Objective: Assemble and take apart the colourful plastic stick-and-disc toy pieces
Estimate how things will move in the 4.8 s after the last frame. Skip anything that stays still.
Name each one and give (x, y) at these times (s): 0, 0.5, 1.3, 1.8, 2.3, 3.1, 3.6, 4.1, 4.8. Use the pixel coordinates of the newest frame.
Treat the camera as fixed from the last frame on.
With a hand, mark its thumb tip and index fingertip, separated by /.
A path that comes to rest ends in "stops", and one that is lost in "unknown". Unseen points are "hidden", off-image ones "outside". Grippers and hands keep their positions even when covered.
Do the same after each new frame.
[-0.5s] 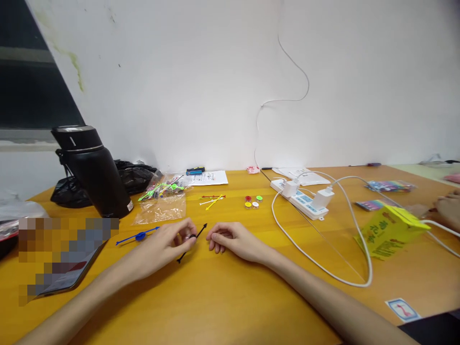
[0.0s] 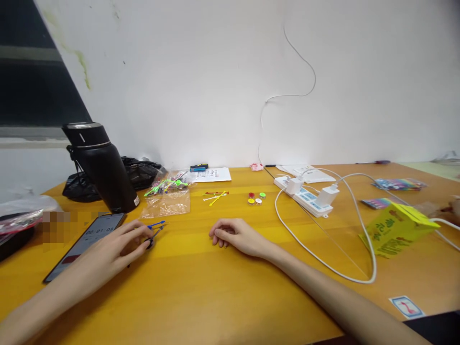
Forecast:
yellow plastic disc: (251, 200) (251, 200) (237, 209) (227, 215) (204, 227) (205, 218) (203, 213) (202, 208) (206, 208)
yellow plastic stick: (216, 198) (216, 198) (216, 198) (216, 198) (216, 198) (219, 200) (222, 200) (206, 211) (210, 213)
left hand: (147, 247)/(152, 237) (172, 230)/(174, 226) (208, 231)/(215, 230) (212, 232)/(215, 221) (212, 229)/(213, 227) (211, 223)/(208, 217) (210, 219)/(209, 210) (209, 215)/(207, 202) (209, 216)/(208, 202)

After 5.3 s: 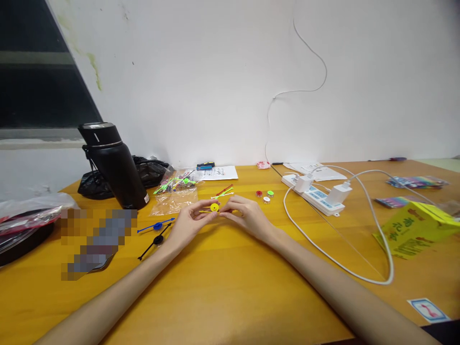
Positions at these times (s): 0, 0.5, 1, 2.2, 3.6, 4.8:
yellow plastic stick: (218, 213) (218, 212) (216, 210) (206, 202) (196, 192) hidden
left hand: (218, 213)/(219, 203) (218, 214)/(220, 204) (218, 214)/(220, 205) (211, 205)/(204, 197) (202, 197)/(208, 193) (181, 210)/(184, 208)
right hand: (222, 214)/(219, 215) (221, 214)/(221, 215) (221, 214)/(221, 214) (221, 213)/(219, 216) (213, 226)/(212, 235) (212, 225)/(212, 236)

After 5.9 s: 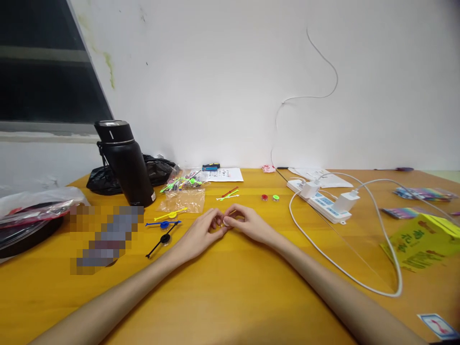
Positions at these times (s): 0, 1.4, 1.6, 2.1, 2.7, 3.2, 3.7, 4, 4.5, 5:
white plastic stick: (230, 196) (232, 199) (232, 199) (226, 200) (214, 214) stops
left hand: (228, 226)/(225, 226) (223, 211)/(218, 206) (223, 212)/(218, 206) (223, 213)/(219, 207) (222, 215)/(220, 207) (223, 215)/(221, 209) stops
right hand: (223, 220)/(223, 220) (236, 201)/(235, 200) (232, 204)/(233, 202) (231, 207)/(228, 205) (222, 220)/(219, 220) (223, 218)/(220, 218) (224, 217)/(224, 217) (222, 217)/(224, 221) stops

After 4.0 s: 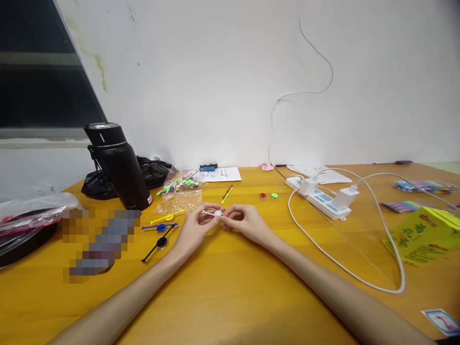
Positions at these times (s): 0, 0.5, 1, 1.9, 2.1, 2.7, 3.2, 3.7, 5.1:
white plastic disc: (218, 213) (217, 215) (218, 216) (231, 207) (236, 211) (225, 203) (221, 206) (217, 211) hidden
white plastic stick: (215, 214) (214, 214) (215, 215) (230, 208) (234, 214) (225, 205) (221, 205) (217, 212) hidden
left hand: (223, 217)/(221, 209) (222, 216)/(218, 207) (223, 217)/(217, 209) (223, 215)/(222, 220) (226, 219)/(226, 227) (227, 221)/(226, 221) (227, 222)/(225, 223) (221, 215)/(216, 211) (171, 199)/(167, 199)
right hand: (219, 218)/(222, 221) (219, 219)/(222, 222) (219, 220)/(222, 224) (239, 195)/(242, 205) (240, 197)/(245, 206) (231, 203)/(232, 211) (222, 217)/(223, 217) (218, 221)/(222, 223) (228, 214)/(226, 216)

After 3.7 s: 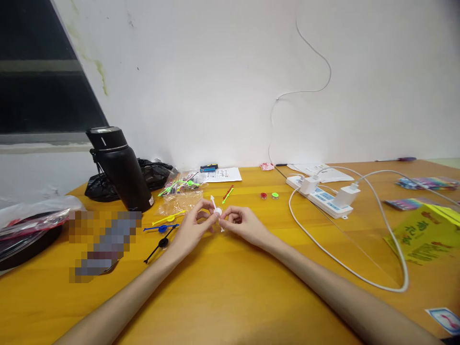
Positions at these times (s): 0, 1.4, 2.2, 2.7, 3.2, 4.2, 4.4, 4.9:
white plastic disc: (217, 212) hidden (158, 217) stops
white plastic stick: (217, 213) hidden (159, 216) stops
red plastic disc: (263, 195) hidden (219, 221) (219, 225) (219, 227) (214, 217) (216, 218) (219, 218)
red plastic stick: (228, 193) (228, 193) (228, 193) (228, 193) (229, 195) (224, 207) (224, 209) (232, 194)
left hand: (221, 215)/(217, 211) (172, 200)/(168, 200) (223, 233)/(225, 223) (221, 229)/(222, 227) (220, 231)/(223, 228) (219, 218)/(214, 214) (221, 222)/(216, 216) (220, 217)/(217, 213)
right hand: (218, 221)/(222, 224) (228, 214)/(227, 216) (219, 225)/(224, 222) (226, 208)/(224, 212) (229, 209)/(224, 204) (231, 207)/(230, 207) (231, 207)/(231, 208) (235, 197)/(235, 207)

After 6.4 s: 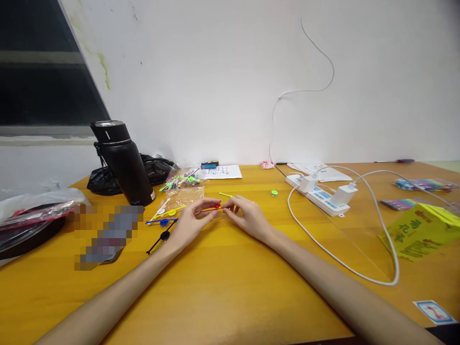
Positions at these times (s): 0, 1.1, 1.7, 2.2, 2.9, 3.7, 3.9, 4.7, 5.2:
red plastic disc: (217, 205) (216, 210) (220, 202) (223, 203) (203, 183) (152, 205) (152, 210) (154, 232) (154, 232)
red plastic stick: (220, 210) (218, 212) (218, 201) (224, 203) (203, 183) (151, 210) (149, 222) (151, 236) (151, 236)
left hand: (219, 212)/(220, 204) (219, 214)/(221, 208) (210, 201)/(212, 201) (219, 214)/(218, 217) (192, 186)/(192, 187) (153, 190)/(154, 198) (163, 194)/(162, 202) (165, 210)/(159, 221) (168, 209)/(162, 212)
right hand: (226, 211)/(223, 211) (223, 216)/(220, 216) (227, 208)/(224, 206) (232, 200)/(229, 192) (231, 204)/(227, 205) (231, 207)/(226, 209) stops

